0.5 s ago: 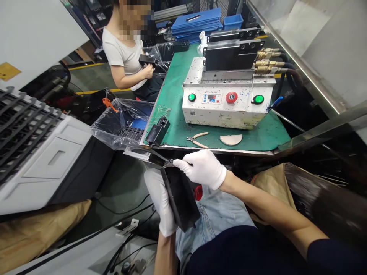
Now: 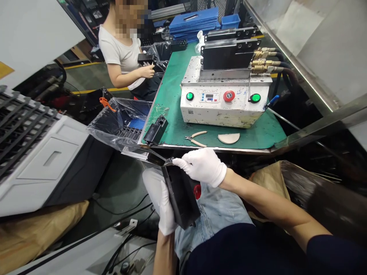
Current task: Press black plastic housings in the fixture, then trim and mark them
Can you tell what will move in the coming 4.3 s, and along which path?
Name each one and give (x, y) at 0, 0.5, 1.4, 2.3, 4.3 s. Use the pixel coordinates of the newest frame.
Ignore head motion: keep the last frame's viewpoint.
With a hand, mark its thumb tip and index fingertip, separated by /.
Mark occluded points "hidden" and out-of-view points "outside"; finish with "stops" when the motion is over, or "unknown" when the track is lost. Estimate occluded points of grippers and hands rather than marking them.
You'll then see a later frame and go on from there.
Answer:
black plastic housing: hidden hidden (179, 178) (177, 171) (152, 157)
small metal trimming knife: (169, 162) (172, 168) (179, 184) (180, 185) (182, 180)
right hand: (172, 160)/(187, 165) (175, 165)/(190, 171) (182, 182)/(197, 186) (182, 183)/(196, 186) (184, 181)/(182, 184)

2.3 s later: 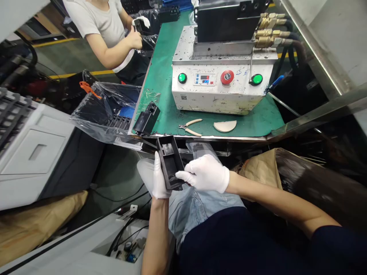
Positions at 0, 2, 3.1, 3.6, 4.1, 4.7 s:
black plastic housing: (171, 162) (142, 149) hidden (181, 185) (176, 178) (177, 177)
small metal trimming knife: (174, 177) (175, 172) (181, 173) (187, 146) (172, 161) (170, 161)
left hand: (156, 152)/(169, 147) (128, 151)/(138, 135) unknown
right hand: (176, 175)/(191, 177) (178, 173)/(176, 176) (187, 172)/(190, 172) (194, 145)/(198, 146) (178, 166)/(179, 176) (176, 164)/(180, 175)

